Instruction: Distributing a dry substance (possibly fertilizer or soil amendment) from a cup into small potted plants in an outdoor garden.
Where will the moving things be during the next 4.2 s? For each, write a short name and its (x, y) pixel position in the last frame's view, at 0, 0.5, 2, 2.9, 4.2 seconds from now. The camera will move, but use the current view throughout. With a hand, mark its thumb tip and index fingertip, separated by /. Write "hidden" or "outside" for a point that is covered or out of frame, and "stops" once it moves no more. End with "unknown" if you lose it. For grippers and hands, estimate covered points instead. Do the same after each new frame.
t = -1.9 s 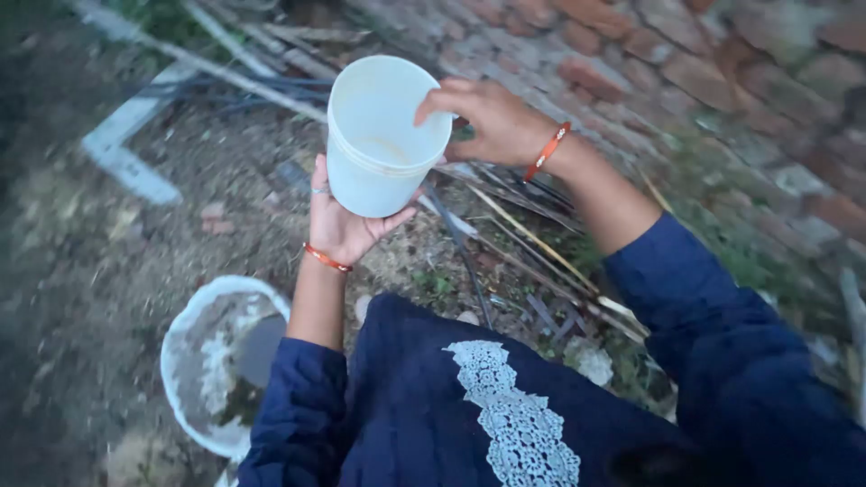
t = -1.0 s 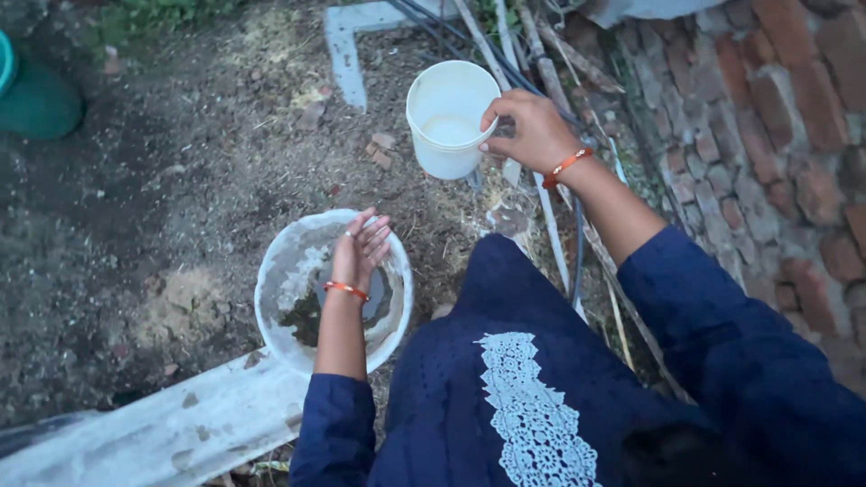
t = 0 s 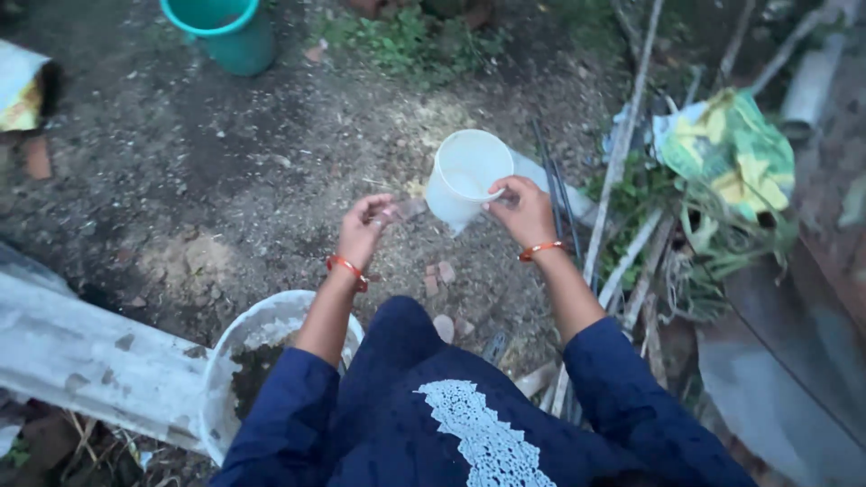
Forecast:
white plastic cup: (468, 177) (368, 106) outside outside (253, 54)
left hand: (389, 212)/(389, 199) (297, 153)/(296, 140) outside outside (217, 37)/(219, 38)
right hand: (487, 208)/(495, 192) (392, 129)/(395, 111) outside outside (258, 50)/(264, 50)

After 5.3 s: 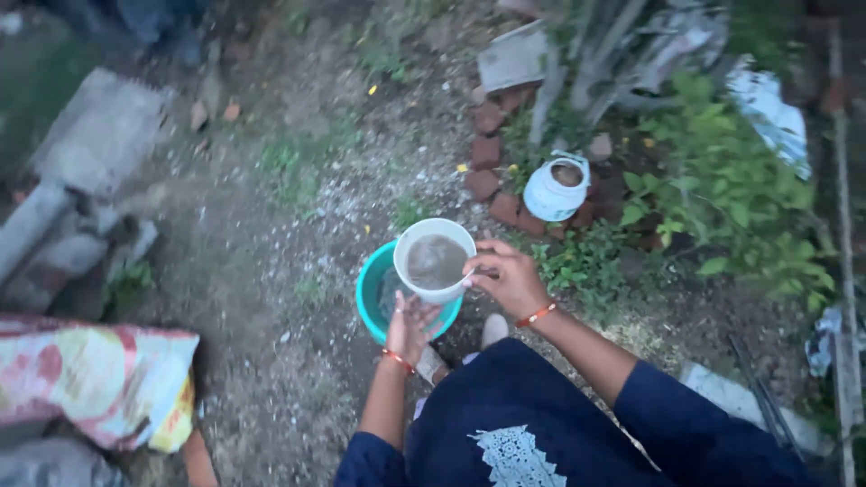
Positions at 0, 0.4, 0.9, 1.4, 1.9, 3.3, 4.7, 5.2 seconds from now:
white plastic cup: (436, 261) (544, 252) (746, 285) (803, 307) (817, 253) outside (820, 201) (811, 185)
left hand: (396, 294)/(421, 291) (481, 248)/(552, 260) (667, 264)/(703, 270) (769, 279)/(796, 297) (781, 220)/(804, 241) (849, 174)/(863, 177) (791, 181)/(790, 193) (776, 175)/(788, 177)
right hand: (469, 283)/(468, 270) (588, 282)/(593, 266) (844, 318)/(836, 307) (799, 315)/(789, 316) outside outside outside outside

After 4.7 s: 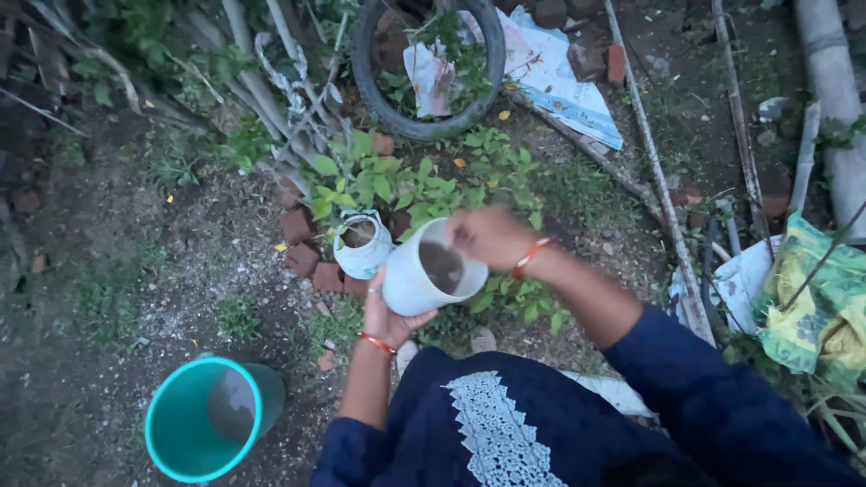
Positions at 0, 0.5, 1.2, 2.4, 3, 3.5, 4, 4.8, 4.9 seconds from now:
white plastic cup: (433, 268) (407, 260) (366, 276) (402, 270) (458, 273) (413, 265) (422, 263) (408, 264) (405, 263)
left hand: (378, 267)/(414, 262) (354, 269)/(392, 254) (312, 298)/(351, 272) (350, 280)/(395, 264) (409, 267)/(450, 270) (358, 273)/(411, 265) (368, 266)/(414, 260) (350, 272)/(401, 264) (351, 269)/(401, 262)
right hand: (453, 245)/(450, 240) (423, 181)/(443, 186) (459, 179)/(460, 189) (490, 151)/(499, 156) (443, 268)/(443, 262) (440, 140)/(444, 140) (412, 256)/(413, 255) (427, 233)/(417, 234) (405, 259)/(401, 260)

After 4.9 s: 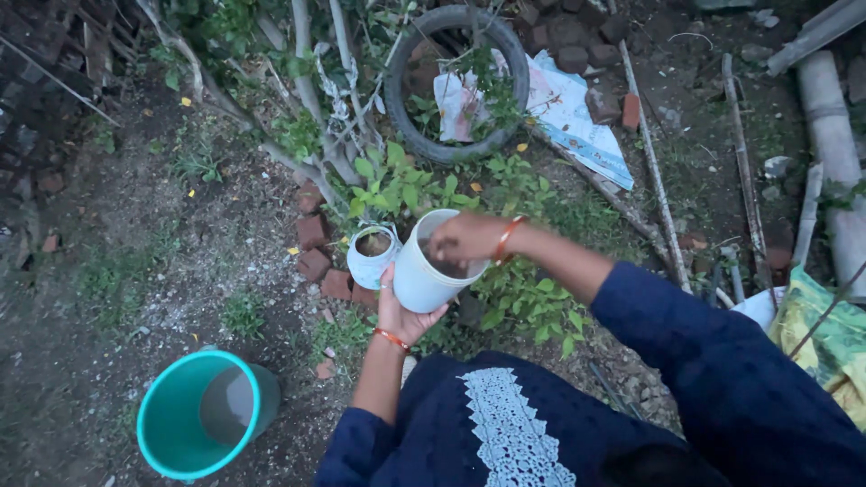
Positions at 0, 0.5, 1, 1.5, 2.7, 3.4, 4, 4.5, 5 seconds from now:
white plastic cup: (437, 262) (422, 252) (445, 256) (468, 254) (402, 263) (404, 264) (382, 269) (395, 268) (373, 268)
left hand: (386, 262)/(433, 261) (368, 259)/(413, 252) (394, 255)/(434, 251) (420, 246)/(460, 253) (355, 274)/(397, 258) (356, 274)/(398, 260) (334, 281)/(371, 264) (347, 277)/(387, 262) (327, 282)/(373, 264)
right hand: (442, 256)/(436, 257) (428, 157)/(437, 166) (473, 209)/(469, 211) (460, 250)/(460, 242) (438, 208)/(471, 215) (404, 279)/(388, 273) (422, 129)/(425, 137) (386, 273)/(385, 274) (375, 158)/(369, 153)

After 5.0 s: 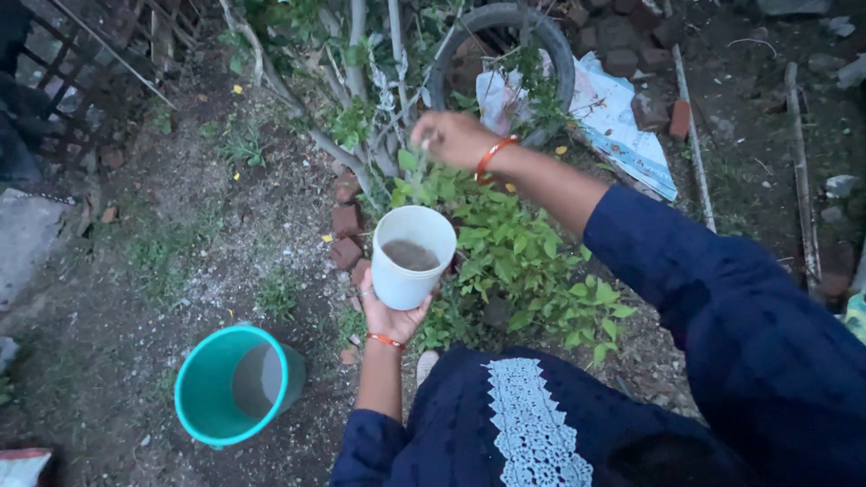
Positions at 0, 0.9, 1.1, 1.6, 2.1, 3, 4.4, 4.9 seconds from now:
white plastic cup: (411, 256) (474, 236) (481, 239) (500, 246) (493, 247) (451, 245) (429, 246) (404, 225)
left hand: (367, 266)/(411, 251) (425, 232)/(466, 232) (426, 236)/(469, 237) (450, 236)/(492, 242) (446, 236)/(482, 246) (403, 233)/(443, 244) (382, 255)/(423, 241) (353, 242)/(400, 224)
right hand: (423, 147)/(418, 142) (466, 245)/(466, 240) (516, 191)/(531, 199) (586, 193)/(581, 196) (470, 264)/(469, 259) (451, 260)/(455, 257) (421, 277)/(410, 272) (444, 81)/(434, 87)

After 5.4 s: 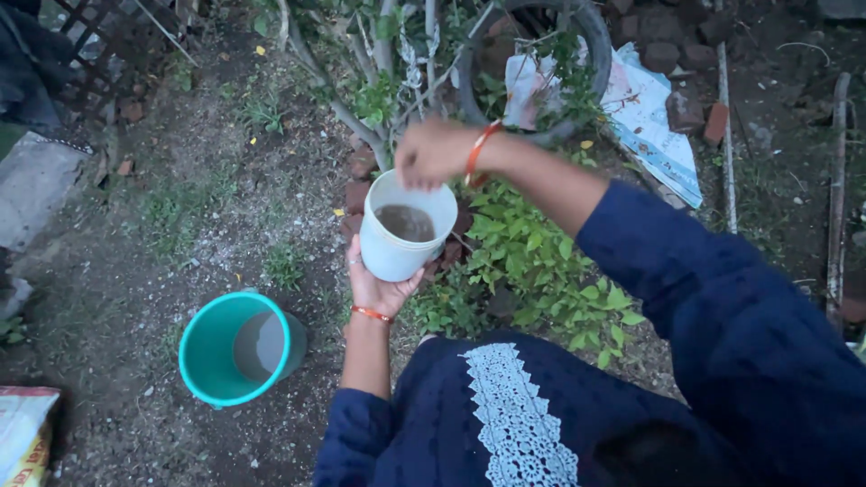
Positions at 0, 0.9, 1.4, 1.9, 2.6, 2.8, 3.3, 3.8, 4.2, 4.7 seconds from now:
white plastic cup: (407, 225) (392, 222) (416, 224) (364, 225) (412, 231) (437, 223) (417, 227) (424, 234) (446, 220) (444, 218)
left hand: (353, 235)/(398, 223) (341, 235)/(388, 223) (364, 229)/(409, 220) (319, 245)/(370, 226) (362, 236)/(404, 227) (387, 227)/(430, 224) (364, 238)/(409, 228) (371, 241)/(417, 234) (391, 221)/(436, 220) (391, 213)/(437, 217)
right hand: (406, 176)/(406, 187) (417, 103)/(404, 99) (399, 244)/(409, 245) (374, 155)/(399, 159) (407, 183)/(409, 197) (412, 185)/(422, 191) (460, 50)/(453, 58) (475, 80)/(474, 92) (434, 238)/(426, 235) (491, 149)/(504, 175)

